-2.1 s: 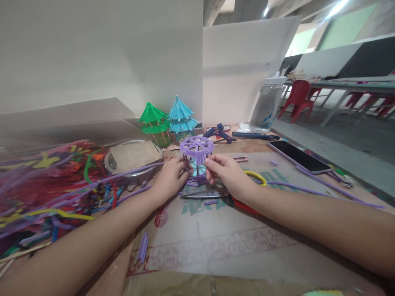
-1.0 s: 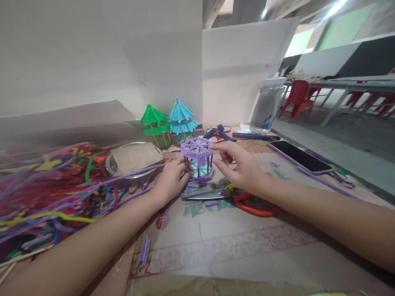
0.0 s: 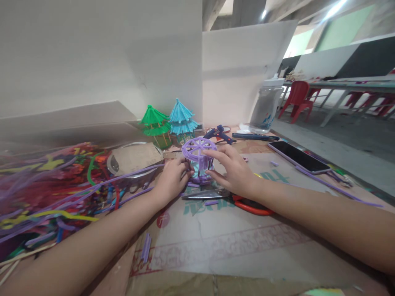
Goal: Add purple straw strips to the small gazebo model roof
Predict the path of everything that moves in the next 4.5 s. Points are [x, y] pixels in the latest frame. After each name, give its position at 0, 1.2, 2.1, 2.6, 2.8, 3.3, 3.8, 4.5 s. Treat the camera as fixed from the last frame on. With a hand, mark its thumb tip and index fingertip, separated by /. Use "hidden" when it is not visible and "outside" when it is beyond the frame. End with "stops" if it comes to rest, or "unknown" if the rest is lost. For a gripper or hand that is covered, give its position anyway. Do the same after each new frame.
right hand: [208, 171]/[204, 154] [211, 169]/[205, 161] [215, 169]/[209, 165] [216, 166]/[210, 162] [216, 165]/[207, 156] [207, 172]/[203, 154] [207, 171]/[204, 156] [211, 166]/[206, 161]

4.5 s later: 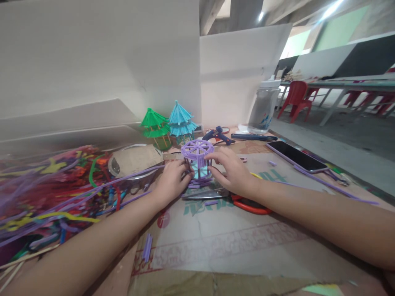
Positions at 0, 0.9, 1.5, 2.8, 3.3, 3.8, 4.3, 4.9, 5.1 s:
red and yellow scissors: [225, 194] [225, 194] [225, 194] [225, 194] [225, 194] [225, 194] [233, 178] [243, 156] [236, 160]
right hand: [209, 167]/[205, 162] [206, 172]/[204, 158] [208, 175]/[204, 157] [228, 153]/[226, 153] [234, 152]/[232, 148] [231, 160]/[229, 157] unknown

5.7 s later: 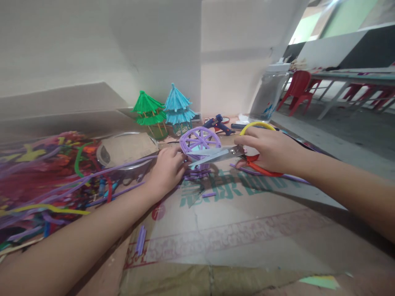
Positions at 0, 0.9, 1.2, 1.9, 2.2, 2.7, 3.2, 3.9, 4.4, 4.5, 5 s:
red and yellow scissors: [238, 151] [241, 146] [233, 175] [219, 192] stops
right hand: [235, 166]/[235, 148] [236, 161]/[234, 144] [234, 187]/[225, 169] [213, 167]/[206, 156] [198, 163]/[197, 138] [206, 158]/[207, 148] [205, 161]/[207, 155] [210, 154]/[208, 154] [210, 151]/[202, 145] [209, 151]/[202, 142] [212, 148]/[208, 139]

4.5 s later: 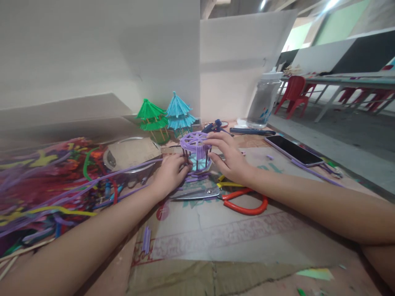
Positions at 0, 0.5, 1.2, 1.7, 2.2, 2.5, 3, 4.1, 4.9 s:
blue hot glue gun: [214, 127] [214, 127] [214, 127] [214, 127] [214, 127] [213, 126] [233, 114] [232, 153] [232, 154]
left hand: [191, 165]/[191, 167] [189, 163]/[190, 165] [188, 159]/[188, 159] [187, 163]/[188, 161] [187, 164]/[189, 162] [187, 164]/[189, 164] [187, 164]/[188, 164] [186, 164]/[187, 161] [186, 164]/[187, 161]
right hand: [210, 154]/[203, 145] [212, 151]/[208, 143] [214, 156]/[217, 161] [212, 166]/[214, 169] [217, 136]/[216, 129] [212, 132]/[215, 130] [225, 125]/[222, 125] [223, 161]/[225, 162] [221, 163]/[230, 164]

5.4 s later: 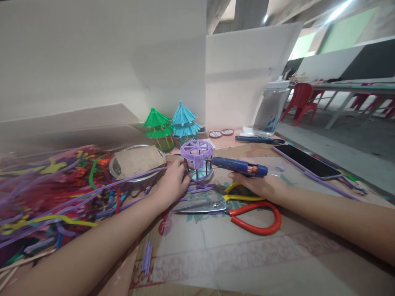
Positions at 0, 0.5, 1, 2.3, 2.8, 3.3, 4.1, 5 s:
blue hot glue gun: [241, 167] [241, 167] hidden [241, 168] [240, 167] [243, 157] [247, 141] [216, 135]

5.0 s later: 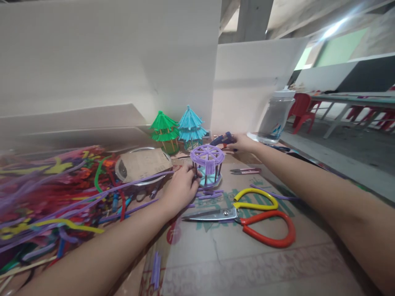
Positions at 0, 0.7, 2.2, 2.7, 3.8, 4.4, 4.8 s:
short purple strip: hidden [213, 193] [221, 170] [219, 172] [218, 172] [214, 166] [216, 169]
right hand: [227, 147]/[226, 144] [221, 191]/[216, 194] [224, 171]/[226, 180] [220, 173]/[224, 182] [217, 175]/[221, 184] [222, 175]/[220, 161] [222, 176]/[218, 164]

